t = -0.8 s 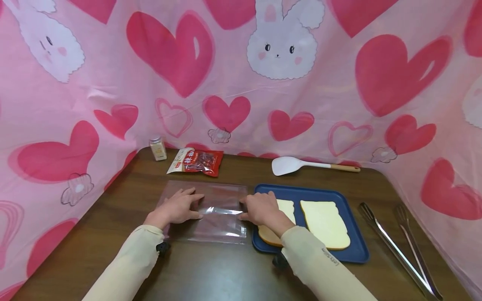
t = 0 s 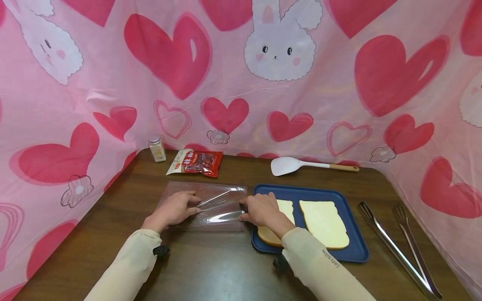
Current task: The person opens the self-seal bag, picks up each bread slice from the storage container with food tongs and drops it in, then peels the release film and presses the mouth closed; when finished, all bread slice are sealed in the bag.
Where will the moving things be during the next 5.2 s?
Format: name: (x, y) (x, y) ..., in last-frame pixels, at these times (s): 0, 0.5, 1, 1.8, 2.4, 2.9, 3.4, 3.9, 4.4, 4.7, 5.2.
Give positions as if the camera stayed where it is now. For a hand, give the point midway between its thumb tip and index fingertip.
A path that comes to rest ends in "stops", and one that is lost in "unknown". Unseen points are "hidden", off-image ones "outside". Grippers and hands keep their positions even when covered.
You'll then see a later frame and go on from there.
metal food tongs: (402, 247) (402, 247) (402, 247) (402, 247) (402, 247) (402, 247) (398, 246) (396, 243) (323, 250) (303, 260) (309, 257)
left hand: (199, 208) (195, 205) (190, 194) (194, 202) stops
right hand: (238, 214) (238, 214) (238, 213) (239, 214) (304, 194) (410, 244) (403, 256) (401, 243) (329, 259) (308, 272) (315, 271)

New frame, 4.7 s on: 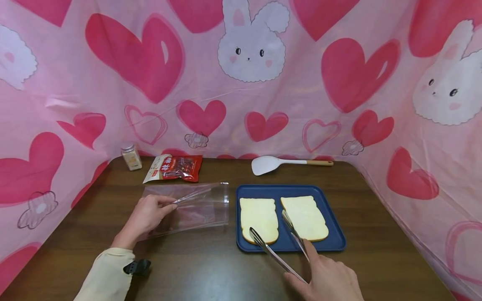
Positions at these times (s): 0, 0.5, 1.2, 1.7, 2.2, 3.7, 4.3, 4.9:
white bread slice: (259, 221) (260, 219) (261, 217) (262, 216) (262, 216) (240, 206) (229, 208) (218, 210)
metal food tongs: (288, 253) (294, 249) (283, 253) (284, 247) (286, 246) (276, 221) (267, 215) (257, 213)
right hand: (294, 264) (300, 262) (289, 267) (289, 255) (289, 256) (288, 229) (280, 223) (268, 216)

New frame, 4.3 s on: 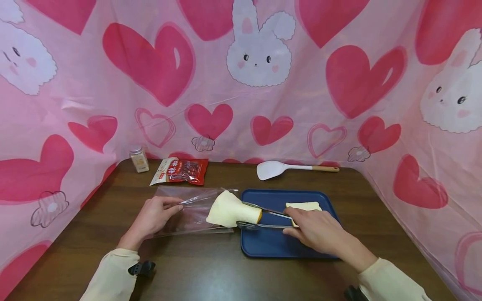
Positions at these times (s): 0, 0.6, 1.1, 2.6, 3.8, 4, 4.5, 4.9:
white bread slice: (233, 211) (223, 213) (210, 216) (194, 217) (188, 215) stops
metal food tongs: (273, 218) (262, 215) (251, 216) (234, 215) (225, 213) (226, 213) (221, 212) (219, 212)
left hand: (181, 208) (183, 208) (186, 208) (187, 204) (191, 207) stops
right hand: (285, 227) (273, 220) (259, 218) (241, 216) (232, 213) (234, 213) (228, 213) (227, 212)

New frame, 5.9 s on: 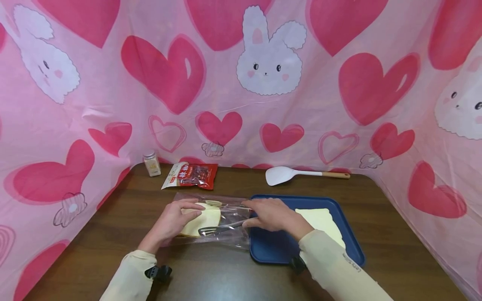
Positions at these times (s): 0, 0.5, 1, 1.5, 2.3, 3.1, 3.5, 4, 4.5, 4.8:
metal food tongs: (233, 216) (239, 217) (266, 216) (291, 219) (352, 252) (348, 263) (347, 261) (344, 257) stops
right hand: (242, 217) (248, 217) (274, 219) (301, 223) (368, 267) (366, 286) (362, 285) (358, 280) (353, 282) (351, 280)

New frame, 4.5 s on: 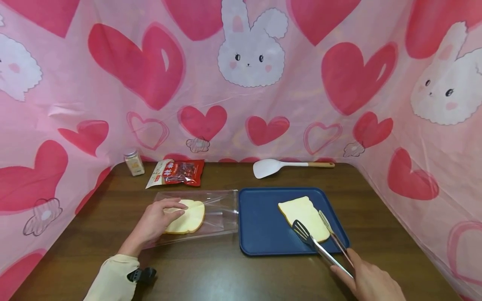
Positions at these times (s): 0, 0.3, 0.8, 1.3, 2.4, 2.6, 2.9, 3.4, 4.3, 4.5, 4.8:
white bread slice: (304, 220) (301, 216) (291, 212) (277, 208) (244, 215) (239, 215) (231, 216) (218, 216) (198, 216) (195, 215) (192, 215)
metal food tongs: (331, 245) (327, 245) (321, 240) (309, 231) (280, 224) (276, 222) (270, 219) (256, 217) (236, 216) (232, 215) (228, 215)
right hand: (340, 269) (338, 267) (335, 259) (323, 246) (293, 231) (288, 228) (281, 224) (267, 221) (246, 219) (242, 219) (238, 218)

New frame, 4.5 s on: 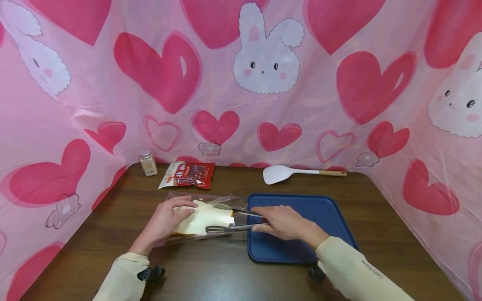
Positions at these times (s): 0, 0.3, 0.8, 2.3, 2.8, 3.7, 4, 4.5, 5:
white bread slice: (206, 217) (202, 216) (201, 214) (193, 215) stops
metal food tongs: (242, 219) (238, 219) (236, 217) (222, 216) (222, 218) (230, 219) (236, 217) (263, 219) (288, 216)
right hand: (251, 224) (247, 222) (245, 221) (232, 219) (232, 221) (241, 222) (247, 222) (273, 222) (298, 221)

